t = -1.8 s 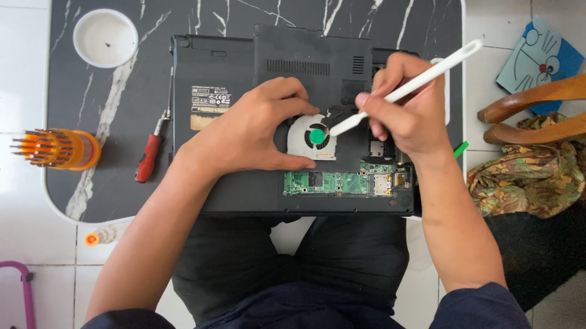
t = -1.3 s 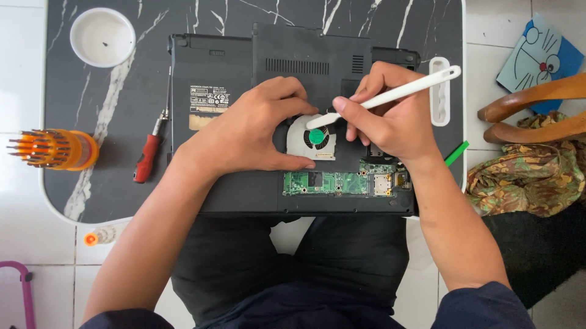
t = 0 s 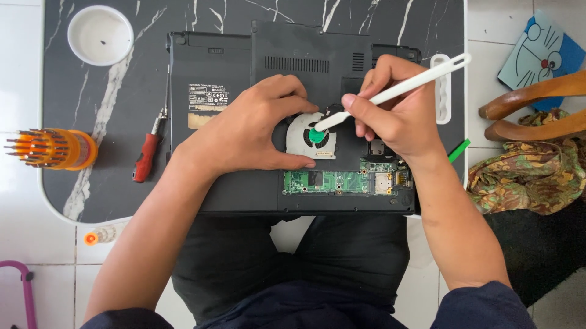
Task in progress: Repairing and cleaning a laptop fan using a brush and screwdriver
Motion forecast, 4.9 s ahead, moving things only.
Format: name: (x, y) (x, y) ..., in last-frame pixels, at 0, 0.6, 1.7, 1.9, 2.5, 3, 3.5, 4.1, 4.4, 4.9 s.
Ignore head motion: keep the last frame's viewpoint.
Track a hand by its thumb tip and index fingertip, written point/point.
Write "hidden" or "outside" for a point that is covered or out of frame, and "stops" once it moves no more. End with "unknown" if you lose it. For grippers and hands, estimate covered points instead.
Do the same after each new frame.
white toothbrush: (393, 92) (377, 109) (380, 105) (378, 103) (384, 100) (384, 104) (385, 107) (400, 96) (401, 97) (387, 103)
right hand: (344, 95)/(370, 104) (326, 118)/(351, 124) (329, 114)/(355, 124) (330, 109)/(358, 118) (337, 109)/(362, 115) (333, 113)/(360, 122) (334, 116)/(360, 122) (349, 90)/(375, 102) (350, 92)/(374, 105) (334, 103)/(351, 110)

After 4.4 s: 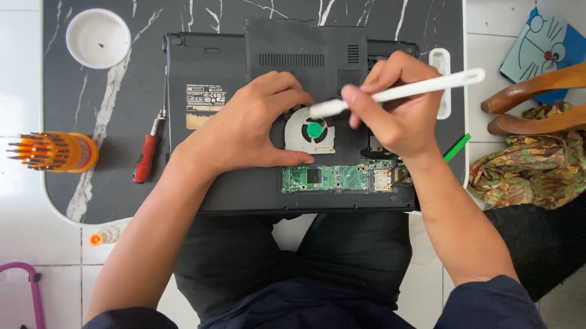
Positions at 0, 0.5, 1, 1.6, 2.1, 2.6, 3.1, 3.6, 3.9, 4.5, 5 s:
white toothbrush: (397, 92) (384, 98) (427, 64) (444, 52) (407, 74) (420, 73) (386, 66) (349, 70) (350, 73) (463, 52) (472, 57)
left hand: (311, 162)/(314, 106) (316, 160)/(313, 106) (314, 159)/(313, 105) (306, 105)/(325, 104) (310, 91)/(314, 102) (312, 170)/(302, 106) (348, 144)/(332, 103) (280, 90)/(290, 79) (285, 101)/(282, 88) (156, 118)/(162, 106) (153, 113)/(166, 82)
right hand: (346, 88)/(371, 101) (330, 99)/(347, 107) (373, 58)/(397, 72) (413, 37)/(428, 29) (368, 72)/(370, 66) (407, 36)/(398, 54) (380, 64)/(374, 38) (384, 71)/(379, 56) (380, 67)/(382, 61) (545, 15)/(511, 37) (542, 16)/(514, 52)

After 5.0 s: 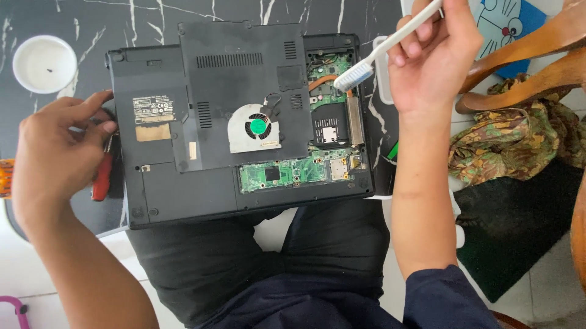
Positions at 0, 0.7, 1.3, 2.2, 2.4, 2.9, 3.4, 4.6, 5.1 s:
white toothbrush: (394, 39) (310, 72) (221, 75) (225, 83) (225, 93) (178, 63) (220, 92) (232, 92) (230, 90)
thin metal pry tool: hidden hidden hidden (378, 118) (382, 74) (274, 38) (284, 59) (281, 91) (283, 90)
left hand: (103, 128)/(114, 97) (158, 100)/(153, 66) (250, 140)/(218, 94) (261, 154)/(216, 91) (264, 157)/(209, 119) (174, 99)/(158, 57) (265, 163)/(227, 99) (265, 155)/(233, 110) (264, 152)/(234, 119)
right hand: outside/(430, 30) (343, 39)/(330, 51) (368, 117)/(368, 94) (375, 100)/(376, 108) (386, 71)/(384, 75) (268, 61)/(267, 24) (262, 82)/(274, 73) (255, 100)/(265, 105) (257, 99)/(268, 103)

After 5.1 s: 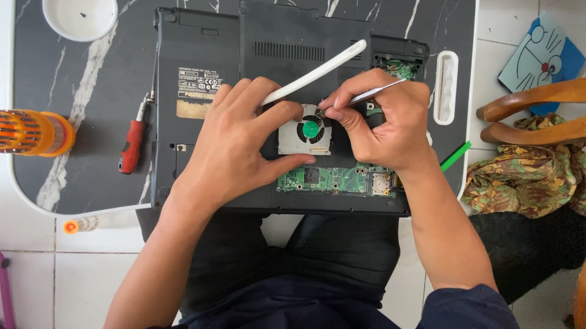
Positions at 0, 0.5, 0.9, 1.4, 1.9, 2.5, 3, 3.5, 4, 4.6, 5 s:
white toothbrush: (297, 84) (304, 89) (310, 100) stops
thin metal pry tool: (361, 97) (360, 98) (363, 97) (357, 104) (358, 112) (364, 111) (361, 115) (362, 115) (359, 118) (376, 108) (362, 117)
left hand: (317, 157)/(295, 117) (314, 160)/(297, 129) stops
right hand: (329, 100)/(338, 107) (328, 104)/(336, 108) (330, 105)/(341, 105) (325, 104)/(334, 113) (327, 104)/(333, 117) (332, 106)/(339, 115) (332, 100)/(332, 121) (332, 103)/(333, 123) (326, 105)/(330, 125) (342, 104)/(347, 116) (347, 103)/(331, 129)

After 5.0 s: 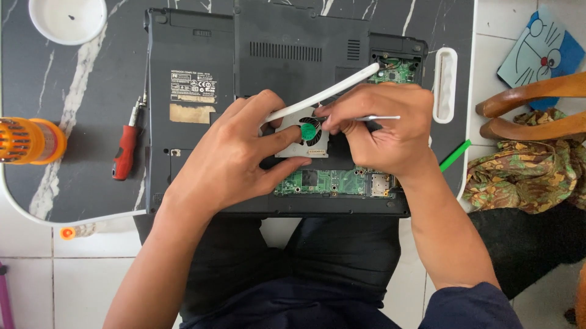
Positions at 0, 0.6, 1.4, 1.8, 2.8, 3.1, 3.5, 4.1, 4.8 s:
right hand: (345, 104)/(329, 132) (348, 102)/(331, 126) (326, 108)/(332, 114) (344, 104)/(329, 123) (352, 107)/(331, 125) (346, 105)/(326, 127) (347, 107)/(322, 130) (353, 109)/(322, 127) (334, 103)/(327, 122)

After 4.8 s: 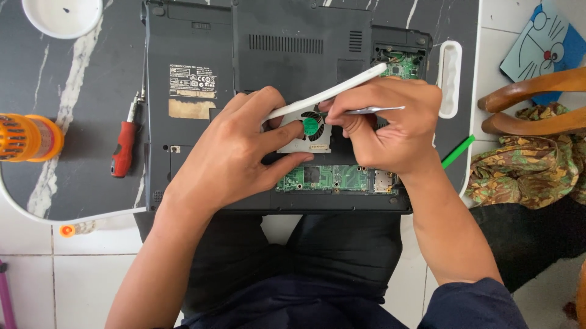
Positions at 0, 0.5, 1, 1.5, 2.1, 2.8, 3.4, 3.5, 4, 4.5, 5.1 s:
thin metal pry tool: (361, 111) (363, 111) (366, 112) (362, 115) (367, 110) (369, 109) (359, 111) (362, 113) (357, 121) (363, 114) (352, 129)
right hand: (337, 98)/(330, 117) (351, 97)/(333, 120) (347, 98)/(332, 118) (354, 100)/(330, 121) (349, 97)/(334, 116) (356, 97)/(339, 120) (358, 104)/(329, 118) (354, 102)/(331, 121) (342, 104)/(328, 125) (338, 101)/(332, 121) (351, 111)/(324, 130)

